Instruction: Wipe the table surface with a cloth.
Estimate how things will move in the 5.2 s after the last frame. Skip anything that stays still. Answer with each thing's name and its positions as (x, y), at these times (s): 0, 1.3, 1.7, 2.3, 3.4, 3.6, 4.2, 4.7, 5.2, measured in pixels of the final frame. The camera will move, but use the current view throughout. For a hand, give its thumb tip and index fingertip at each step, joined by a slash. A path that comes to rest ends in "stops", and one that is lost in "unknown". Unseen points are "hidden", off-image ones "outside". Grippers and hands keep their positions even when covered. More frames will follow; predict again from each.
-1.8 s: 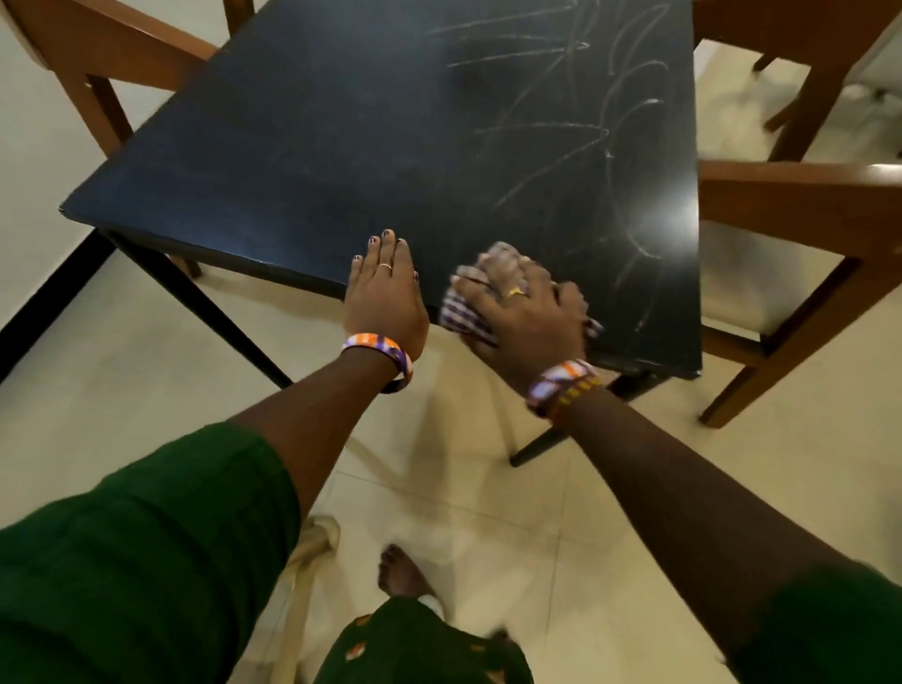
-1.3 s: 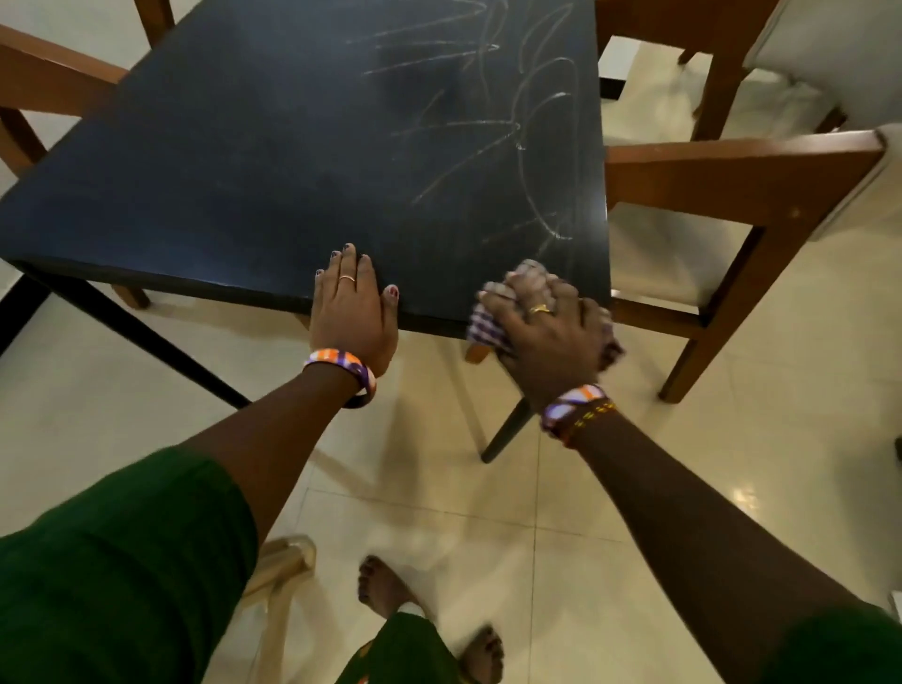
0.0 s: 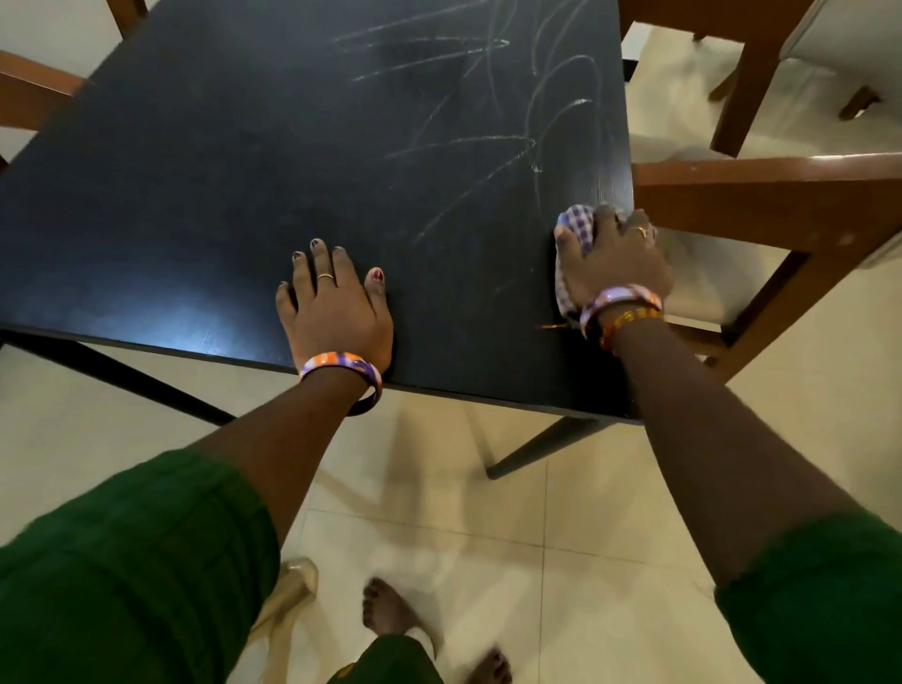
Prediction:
purple and white checkered cloth: (595, 257) (537, 270) (492, 278) (511, 275) (568, 150) (599, 204) (591, 177) (554, 157) (533, 152)
left hand: (369, 270)/(331, 245) (362, 273)/(331, 241) (363, 275)/(332, 240) (351, 276)/(335, 241) (391, 155)/(374, 130) (399, 142)/(379, 129) (412, 133)/(392, 117) (411, 131)/(391, 113) (412, 130)/(391, 110)
right hand: (562, 226)/(609, 200) (486, 252)/(515, 207) (456, 273)/(469, 221) (467, 263)/(488, 217) (525, 130)/(549, 111) (569, 186)/(609, 161) (557, 159)/(595, 133) (517, 144)/(544, 117) (495, 148)/(513, 117)

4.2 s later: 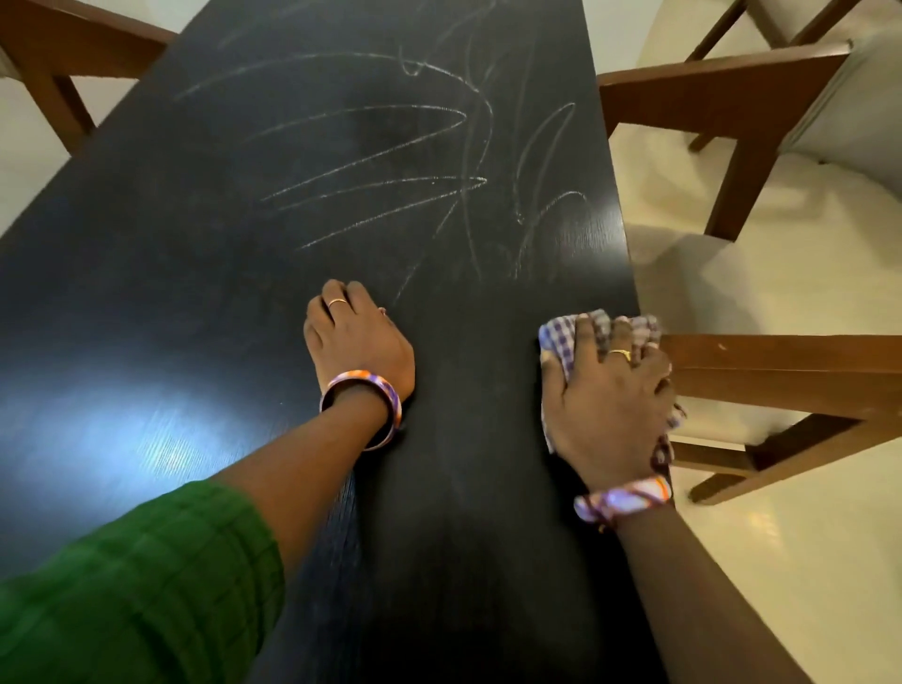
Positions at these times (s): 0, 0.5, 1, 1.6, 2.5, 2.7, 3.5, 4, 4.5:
purple and white checkered cloth: (599, 367) (552, 343) (527, 346) (567, 320) (364, 290) (469, 272) (513, 237) (580, 217) (535, 228)
left hand: (376, 317)/(351, 293) (375, 314)/(350, 287) (376, 314)/(350, 285) (311, 320)/(293, 303) (232, 311)/(184, 287) stops
right hand: (555, 348)/(599, 308) (505, 332)/(536, 289) (478, 347)/(498, 295) (521, 303)/(548, 266) (324, 297)/(341, 255) (436, 263)/(470, 231) (454, 239)/(491, 204) (543, 209)/(580, 184) (494, 227)/(529, 196)

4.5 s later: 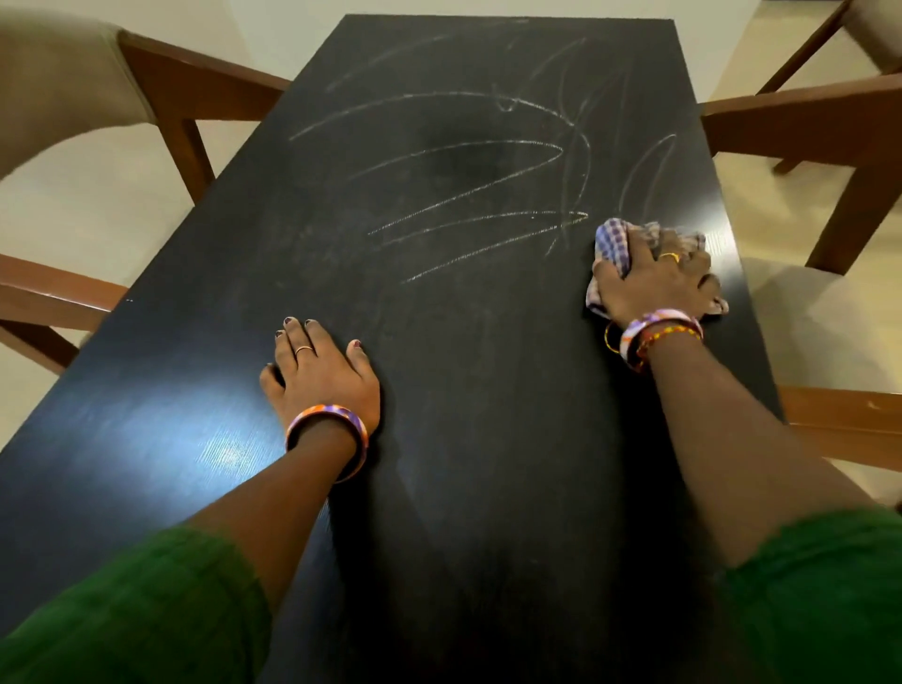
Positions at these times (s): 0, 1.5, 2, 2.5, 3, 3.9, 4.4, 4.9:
purple and white checkered cloth: (645, 265) (517, 295) (479, 272) (423, 264) (445, 275) (534, 199) (496, 216) (463, 219)
left hand: (348, 341)/(305, 319) (308, 280)/(290, 266) (306, 278)/(292, 263) (306, 277)/(292, 264) (305, 273)/(290, 270) (325, 233)/(309, 205) (298, 231)/(279, 205) (204, 223)/(175, 227)
right hand: (602, 263)/(638, 231) (482, 290)/(515, 257) (466, 270)/(493, 238) (394, 264)/(416, 226) (420, 271)/(448, 240) (501, 192)/(531, 167) (461, 212)/(482, 179) (435, 217)/(455, 185)

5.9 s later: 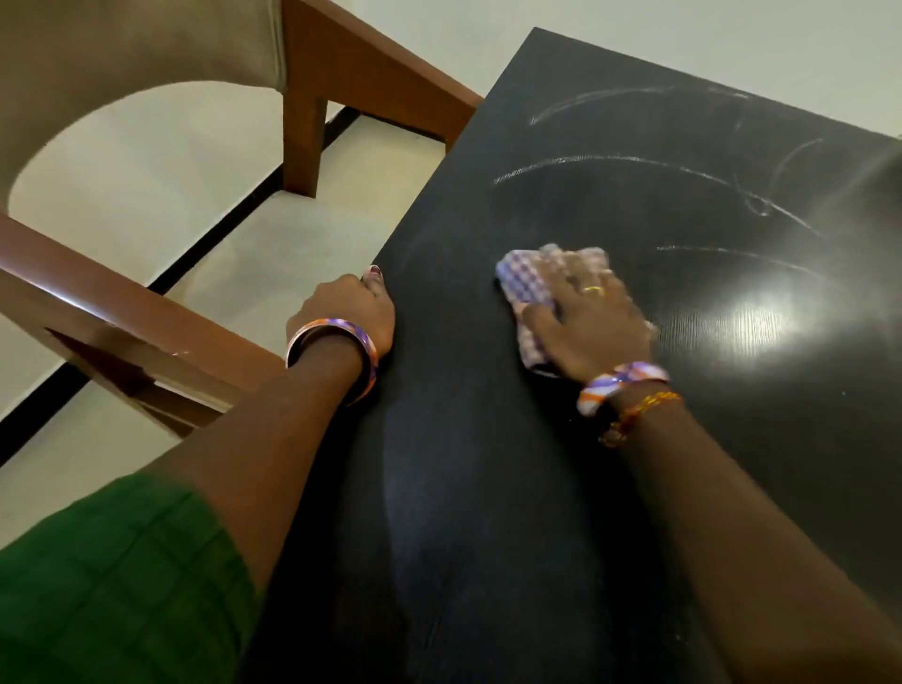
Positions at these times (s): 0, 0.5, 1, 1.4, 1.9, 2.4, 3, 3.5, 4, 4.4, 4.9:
purple and white checkered cloth: (560, 299) (449, 260) (415, 243) (449, 234) (739, 433) outside outside outside outside outside outside
left hand: (371, 264)/(357, 302) (373, 263)/(366, 303) (370, 262)/(369, 303) (367, 263)/(357, 298) (539, 403)/(497, 348) outside outside outside outside outside outside
right hand: (531, 299)/(546, 249) (413, 256)/(428, 212) (387, 241)/(382, 201) (422, 236)/(424, 195) (724, 455)/(709, 376) outside outside outside outside outside outside

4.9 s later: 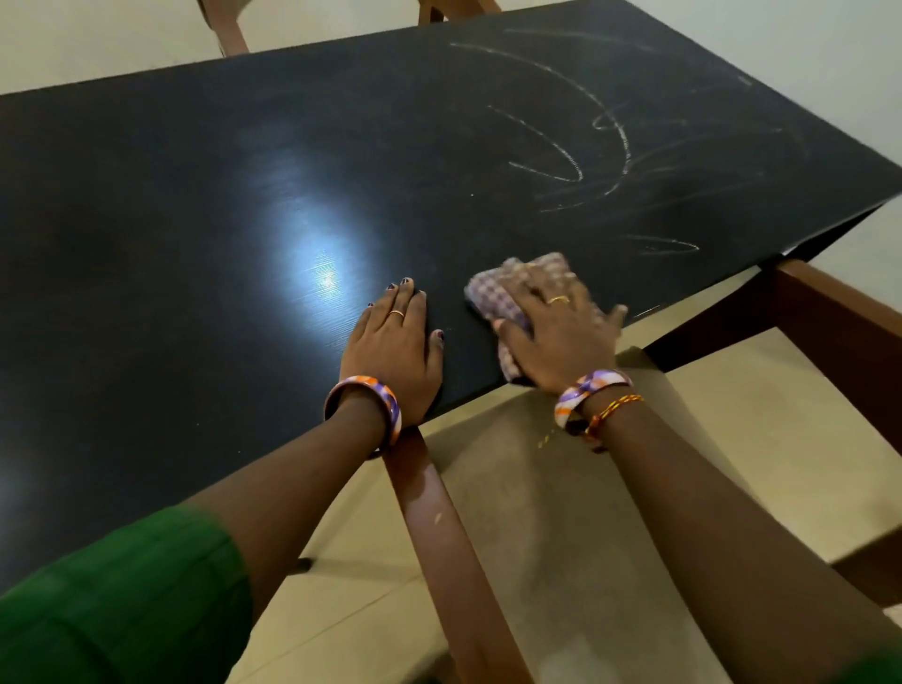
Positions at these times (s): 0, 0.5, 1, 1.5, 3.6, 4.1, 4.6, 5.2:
purple and white checkered cloth: (527, 305) (515, 365) (858, 659) outside (901, 178) (816, 150) (759, 108) (757, 103)
left hand: (437, 324)/(418, 283) (430, 403)/(420, 348) (685, 655)/(645, 624) outside unknown
right hand: (520, 298)/(532, 251) (516, 378)/(506, 331) outside/(815, 605) outside outside/(854, 178) (848, 159)/(773, 152) (784, 129)/(740, 120) (785, 118)/(739, 113)

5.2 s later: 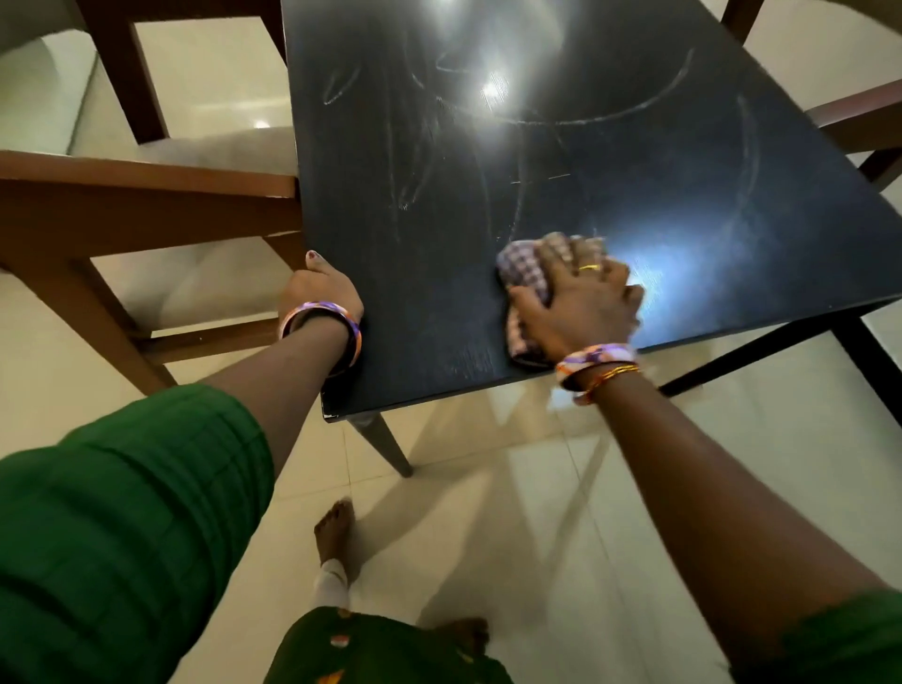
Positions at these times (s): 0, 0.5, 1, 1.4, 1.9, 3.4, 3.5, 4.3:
purple and white checkered cloth: (551, 290) (650, 304) (590, 316) (445, 355) (534, 330) (550, 240) (449, 221) (442, 210)
left hand: (309, 252)/(320, 292) (309, 251)/(320, 289) (311, 255)/(322, 291) (311, 256)/(316, 287) (322, 256)/(336, 281) (360, 293)/(330, 256) (328, 235)/(310, 263) (294, 200)/(309, 261)
right hand: (501, 295)/(525, 246) (622, 289)/(655, 248) (574, 307)/(598, 254) (405, 379)/(427, 313) (497, 324)/(535, 269) (499, 223)/(537, 190) (414, 220)/(439, 174) (406, 223)/(417, 171)

